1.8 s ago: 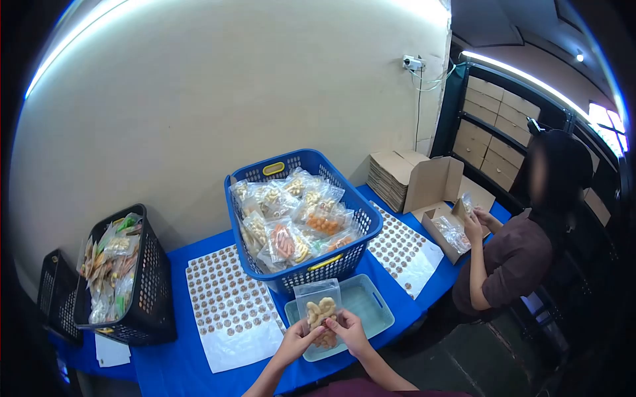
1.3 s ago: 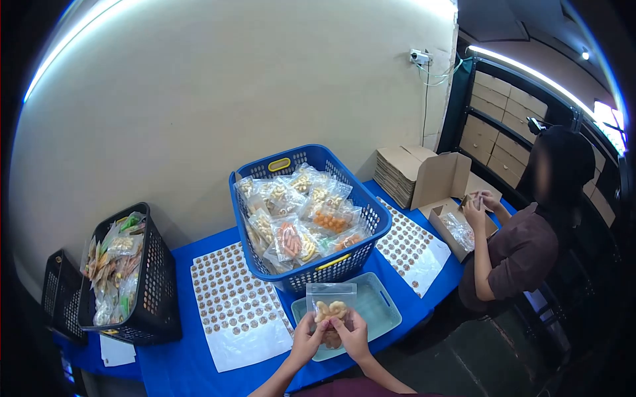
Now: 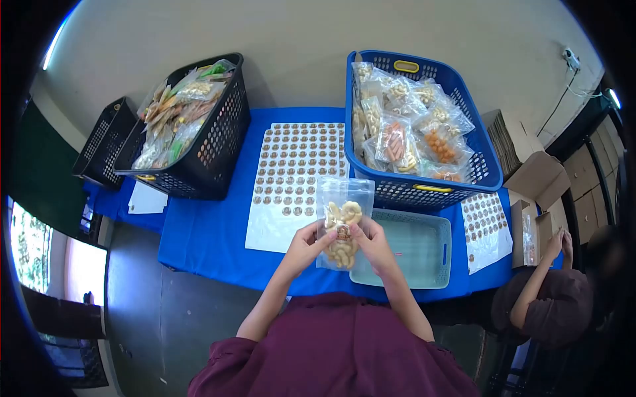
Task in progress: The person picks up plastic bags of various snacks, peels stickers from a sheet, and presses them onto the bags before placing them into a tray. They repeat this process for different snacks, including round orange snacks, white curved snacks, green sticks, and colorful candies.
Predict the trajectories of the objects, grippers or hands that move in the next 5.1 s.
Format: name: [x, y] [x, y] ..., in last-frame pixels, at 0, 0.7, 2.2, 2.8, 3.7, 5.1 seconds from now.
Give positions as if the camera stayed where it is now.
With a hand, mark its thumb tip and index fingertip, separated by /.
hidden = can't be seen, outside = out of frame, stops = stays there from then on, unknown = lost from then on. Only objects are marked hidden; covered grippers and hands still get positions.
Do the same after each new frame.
clear bag of cream curved snacks: [343, 224] [357, 212] [359, 216] [347, 217] [327, 217] [319, 234]
left hand: [335, 234]/[337, 225] [350, 211]/[351, 206] [354, 218]/[354, 208] [332, 197]/[336, 196] [329, 195]/[330, 196] [333, 207]/[338, 201]
right hand: [349, 228]/[343, 221] [362, 208]/[362, 210] [369, 212]/[366, 208] [355, 217]/[351, 210] [354, 200]/[383, 171] [351, 215]/[357, 215]

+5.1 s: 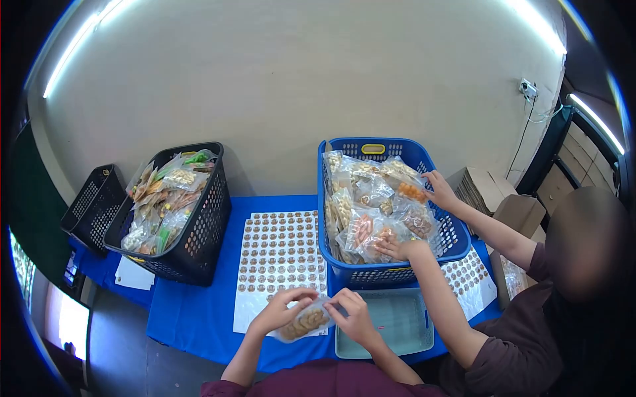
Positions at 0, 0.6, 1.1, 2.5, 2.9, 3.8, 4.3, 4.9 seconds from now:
clear bag of cream curved snacks: [302, 321] [279, 295] [291, 305] [281, 254] [361, 228] stops
left hand: [311, 301]/[315, 295] [262, 274]/[264, 279] [293, 276]/[293, 282] [302, 287]/[301, 273] [330, 253]/[322, 235] [191, 328]/[192, 323] [146, 283]/[149, 279] [152, 248]/[157, 235]
right hand: [327, 307]/[332, 306] [306, 317]/[310, 316] [329, 326]/[319, 330] [375, 347]/[371, 341] [387, 355]/[385, 350] [285, 332]/[291, 346] [280, 324]/[279, 330] [273, 345]/[270, 351]

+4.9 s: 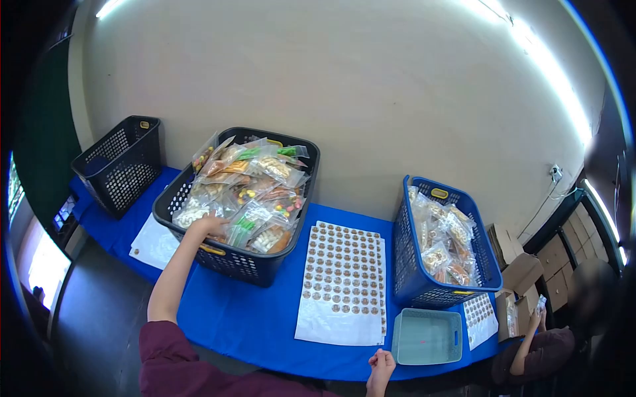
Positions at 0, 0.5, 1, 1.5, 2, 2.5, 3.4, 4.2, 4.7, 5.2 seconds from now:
clear bag of white oblong snacks: [195, 210] [195, 210] [200, 211] [206, 210] [288, 230] [334, 333] [269, 315] [316, 320] [396, 302] [467, 307]
round brown sticker: hidden hidden hidden hidden hidden hidden hidden [333, 313] [438, 321] [472, 312]
left hand: [225, 237]/[230, 222] [226, 222]/[215, 213] [224, 220]/[219, 209] [226, 219]/[212, 221] [268, 238]/[267, 217] [329, 344]/[318, 319] [271, 324]/[273, 322] [317, 331]/[316, 329] [391, 306]/[389, 313] [458, 315]/[453, 314]
right hand: [381, 350]/[377, 355] [360, 338]/[357, 343] [345, 354]/[343, 356] [368, 359]/[364, 360] [362, 357]/[361, 358] [343, 347]/[348, 340] [335, 309]/[338, 307] [333, 309]/[332, 309] [444, 322]/[447, 314] [476, 313]/[484, 306]

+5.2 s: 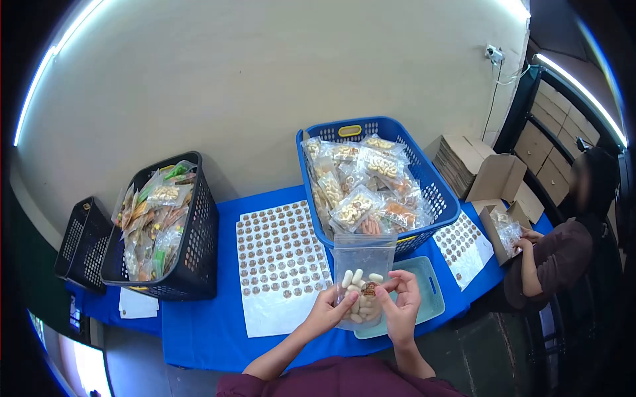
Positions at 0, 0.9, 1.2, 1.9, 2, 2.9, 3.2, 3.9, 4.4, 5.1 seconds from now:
clear bag of white oblong snacks: [362, 281] [406, 288] [407, 289] [410, 283] [418, 288] [402, 290] [398, 288] [386, 278] [387, 277] [412, 291]
round brown sticker: [369, 289] [412, 295] [411, 294] [413, 288] [420, 292] [402, 294] [398, 293] [386, 283] [387, 282] [410, 298]
left hand: [354, 293]/[358, 289] [400, 296]/[399, 290] [406, 303]/[401, 293] [412, 294]/[409, 286] [415, 298]/[411, 289] [397, 294]/[395, 288] [396, 299]/[389, 285] [390, 288]/[381, 278] [384, 283]/[380, 276] [405, 300]/[402, 293]
right hand: [377, 289]/[391, 273] [422, 294]/[430, 280] [418, 296]/[425, 283] [432, 288]/[445, 272] [430, 290]/[440, 276] [405, 300]/[410, 290] [402, 300]/[406, 287] [390, 277]/[392, 274] [393, 274]/[395, 272] [415, 295]/[420, 291]

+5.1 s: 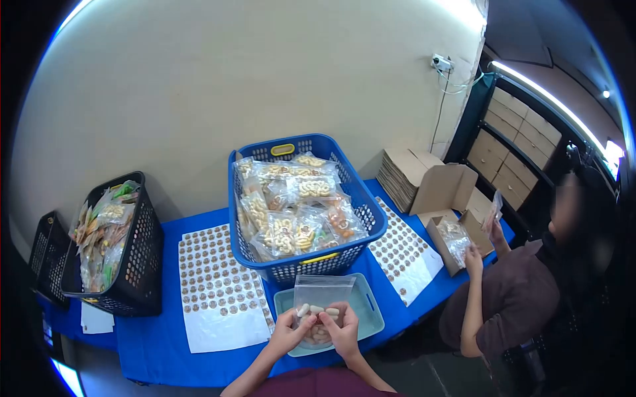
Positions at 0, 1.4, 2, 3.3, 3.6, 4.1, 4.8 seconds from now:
clear bag of white oblong snacks: [321, 311] [218, 296] [219, 294] [188, 298] [180, 308] [167, 326] [181, 322]
round brown sticker: [319, 318] [218, 303] [221, 301] [191, 304] [180, 309] [169, 332] [180, 327]
left hand: [314, 319]/[314, 312] [218, 310]/[217, 301] [212, 302]/[215, 296] [183, 304]/[186, 298] [174, 309]/[178, 305] [161, 332]/[165, 327] [173, 323]/[178, 320]
right hand: [322, 315]/[329, 310] [223, 305]/[236, 287] [226, 312]/[248, 276] [250, 360]/[210, 321] [236, 370]/[202, 305] [234, 342]/[213, 334] [180, 335]/[183, 328]

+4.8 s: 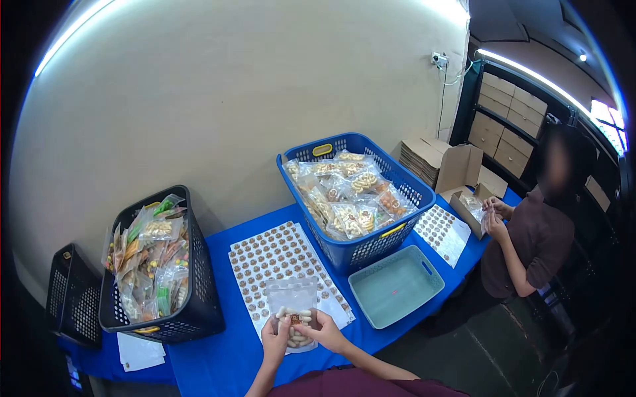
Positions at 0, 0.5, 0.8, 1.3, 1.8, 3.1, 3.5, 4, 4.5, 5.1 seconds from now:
clear bag of white oblong snacks: [295, 315] [301, 327] [290, 334] [281, 343] [311, 333] [454, 237] [426, 249] [374, 292] [384, 241] [352, 253]
round brown sticker: [295, 320] [303, 331] hidden hidden hidden hidden hidden hidden hidden hidden
left hand: [287, 318]/[289, 314] [279, 314]/[281, 309] [272, 318]/[278, 321] [261, 323]/[266, 332] [286, 312]/[286, 312] [459, 247]/[450, 233] [416, 254]/[414, 247] [365, 279]/[361, 279] [362, 228]/[365, 235] [325, 244]/[334, 246]
right hand: [299, 327]/[298, 320] [305, 328]/[306, 328] [307, 341]/[313, 321] [292, 353]/[299, 351] [327, 331]/[331, 332] [459, 240]/[446, 244] [439, 245]/[434, 237] [375, 277]/[378, 275] [386, 244]/[389, 242] [399, 258]/[400, 256]

